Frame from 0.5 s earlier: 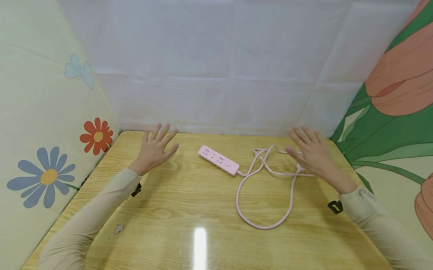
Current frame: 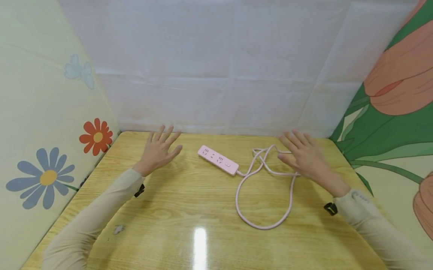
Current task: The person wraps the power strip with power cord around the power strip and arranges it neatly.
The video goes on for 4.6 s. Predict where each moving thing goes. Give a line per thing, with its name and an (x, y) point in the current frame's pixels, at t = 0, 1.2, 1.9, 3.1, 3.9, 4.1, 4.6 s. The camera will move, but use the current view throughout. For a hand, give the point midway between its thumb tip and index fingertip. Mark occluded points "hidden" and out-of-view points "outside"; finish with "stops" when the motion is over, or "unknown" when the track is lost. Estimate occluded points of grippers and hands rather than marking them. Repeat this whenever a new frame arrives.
pink power strip with cord: (219, 160) (219, 160) (219, 160) (219, 160) (217, 167) (217, 168) (217, 171)
left hand: (181, 140) (198, 147) (205, 156) (214, 160) (211, 167) (211, 169) (210, 174)
right hand: (282, 146) (272, 157) (266, 162) (264, 163) (263, 165) (262, 167) (259, 168)

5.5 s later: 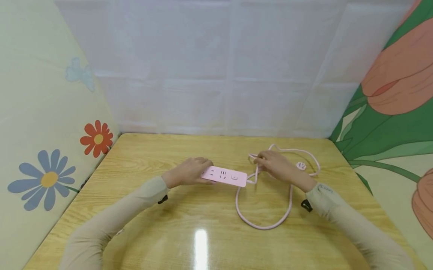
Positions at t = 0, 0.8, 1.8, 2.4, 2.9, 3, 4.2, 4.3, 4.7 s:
pink power strip with cord: (223, 175) (222, 179) (229, 179) (234, 180) (237, 170) (236, 169) (231, 160) (230, 160) (227, 156)
left hand: (214, 178) (216, 181) (222, 180) (228, 181) (230, 175) (230, 174) (225, 168) stops
right hand: (259, 168) (265, 167) (259, 159) (256, 161) (250, 159) (249, 159) (256, 164) stops

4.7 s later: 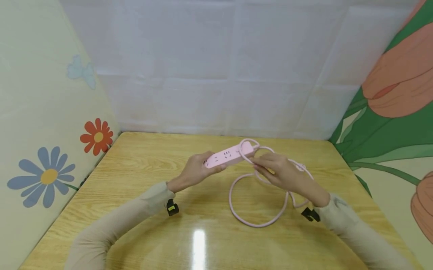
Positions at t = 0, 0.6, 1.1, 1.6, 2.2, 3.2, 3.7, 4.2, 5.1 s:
pink power strip with cord: (227, 156) (227, 154) (225, 154) (228, 156) (226, 154) (232, 176) (232, 185) stops
left hand: (223, 165) (223, 162) (221, 163) (224, 164) (222, 161) (224, 181) (223, 189) stops
right hand: (254, 166) (260, 168) (250, 173) (257, 175) (250, 153) (255, 157) (262, 161) stops

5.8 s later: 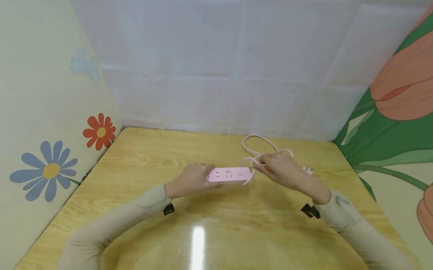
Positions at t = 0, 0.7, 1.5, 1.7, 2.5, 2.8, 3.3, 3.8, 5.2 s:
pink power strip with cord: (229, 175) (227, 160) (230, 156) (229, 156) (232, 163) (236, 168) (235, 174) (236, 176) (238, 192)
left hand: (219, 181) (218, 167) (221, 164) (221, 164) (224, 172) (227, 175) (226, 181) (226, 183) (228, 197)
right hand: (261, 170) (253, 183) (245, 190) (247, 191) (253, 201) (250, 192) (252, 179) (256, 176) (262, 165)

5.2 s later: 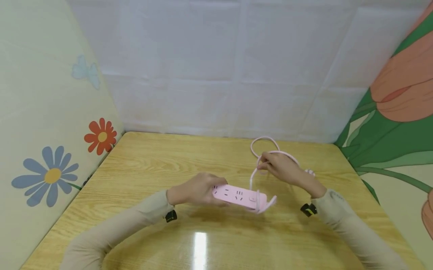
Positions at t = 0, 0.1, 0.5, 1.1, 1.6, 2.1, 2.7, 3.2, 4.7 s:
pink power strip with cord: (239, 196) (238, 196) (236, 190) (234, 185) (232, 178) (229, 169) (228, 163) (227, 159) (225, 156)
left hand: (229, 200) (229, 200) (227, 194) (225, 189) (223, 184) (220, 175) (220, 170) (220, 166) (221, 165)
right hand: (262, 168) (263, 167) (266, 165) (263, 167) (263, 170) (263, 175) (257, 175) stops

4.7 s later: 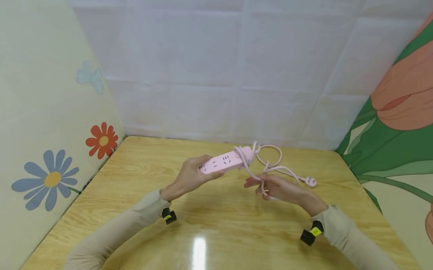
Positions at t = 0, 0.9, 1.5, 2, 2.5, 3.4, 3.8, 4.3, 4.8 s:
pink power strip with cord: (226, 161) (229, 160) (238, 172) (245, 193) (248, 204) (245, 206) (244, 206) (244, 200) (242, 186)
left hand: (222, 170) (224, 171) (232, 182) (237, 198) (238, 210) (236, 211) (235, 211) (236, 204) (233, 193)
right hand: (256, 182) (254, 188) (251, 191) (254, 189) (257, 187) (261, 179) (258, 176) (261, 162) (267, 156)

